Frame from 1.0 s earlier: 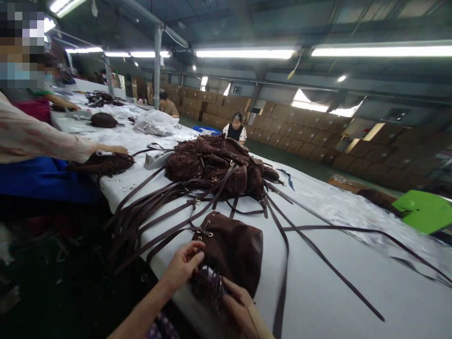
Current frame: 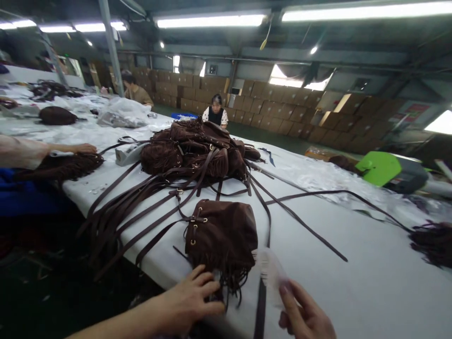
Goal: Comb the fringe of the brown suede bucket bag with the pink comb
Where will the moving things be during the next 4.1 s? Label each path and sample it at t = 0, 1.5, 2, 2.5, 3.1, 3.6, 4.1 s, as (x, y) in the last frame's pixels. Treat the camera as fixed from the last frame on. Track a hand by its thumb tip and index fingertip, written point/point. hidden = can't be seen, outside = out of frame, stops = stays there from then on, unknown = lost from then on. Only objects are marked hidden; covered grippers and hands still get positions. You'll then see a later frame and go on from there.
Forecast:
brown suede fringed bucket bag: (222, 237) (225, 252) (225, 252) (222, 254) (223, 273) (219, 250) (219, 250)
pink comb: hidden hidden (245, 252) (246, 253) (245, 287) (246, 252) (215, 254)
left hand: (204, 314)/(220, 307) (205, 241)/(196, 258) (207, 242)/(202, 257) (218, 286)/(212, 296) (205, 267)/(202, 272) (189, 271)/(183, 283) (187, 273)/(180, 285)

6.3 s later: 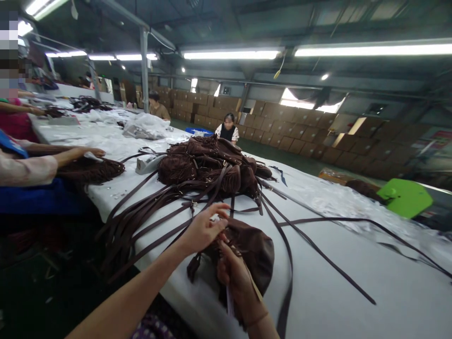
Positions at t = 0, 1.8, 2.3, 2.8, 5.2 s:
brown suede fringed bucket bag: (242, 252) hidden (229, 252) (229, 257) (223, 248)
pink comb: hidden (248, 275) (245, 280) (216, 281) (237, 321)

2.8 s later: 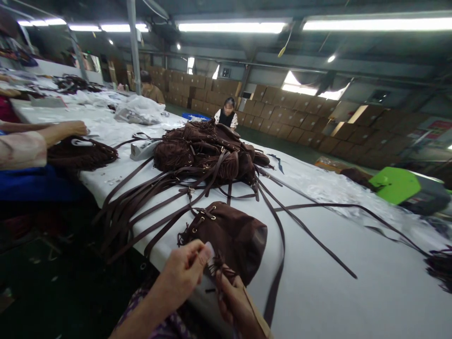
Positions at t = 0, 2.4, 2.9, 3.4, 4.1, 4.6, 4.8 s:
brown suede fringed bucket bag: (227, 238) (221, 231) (222, 234) (227, 234) (224, 240) (224, 244) (230, 238)
pink comb: (214, 261) (234, 295) (239, 275) (233, 261) (221, 327) (263, 253) (280, 241)
left hand: (210, 251)/(206, 261) (237, 271)/(234, 274) (234, 274)/(233, 290) (231, 266)/(221, 278) (245, 254)/(240, 270) (200, 234)/(196, 237) (215, 229)/(214, 230)
right hand: (219, 265)/(212, 266) (244, 294)/(230, 298) (238, 287)/(246, 265) (222, 278)/(233, 250) outside/(226, 294) (246, 263)/(264, 248) (265, 246)/(275, 235)

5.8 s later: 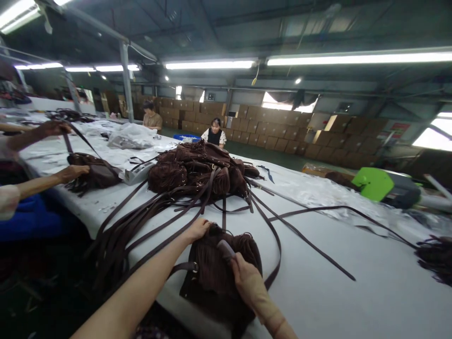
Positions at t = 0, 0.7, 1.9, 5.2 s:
brown suede fringed bucket bag: (220, 275) (224, 270) (229, 265) (231, 277)
pink comb: (227, 251) (223, 261) (210, 252) hidden
left hand: (215, 225)/(211, 230) (213, 307)/(213, 284) (202, 250)/(210, 252) (233, 289)/(229, 289)
right hand: (235, 259)/(231, 263) (229, 271)/(226, 274) (207, 266)/(208, 241) unknown

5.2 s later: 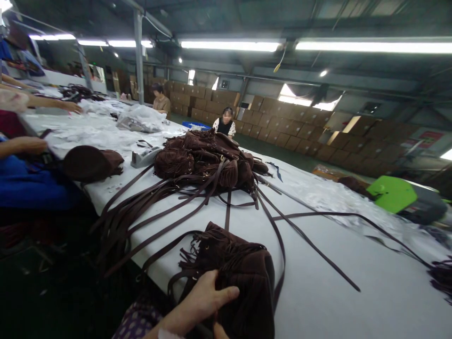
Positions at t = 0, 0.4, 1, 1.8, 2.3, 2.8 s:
brown suede fringed bucket bag: (234, 275) (230, 283) (225, 276) (227, 268) (224, 265) (221, 261)
pink comb: hidden (238, 279) (237, 276) (219, 276) (258, 279) (300, 281)
left hand: (236, 288)/(231, 287) (229, 280)/(226, 287) (221, 291)/(215, 312) (234, 296)/(235, 289) unknown

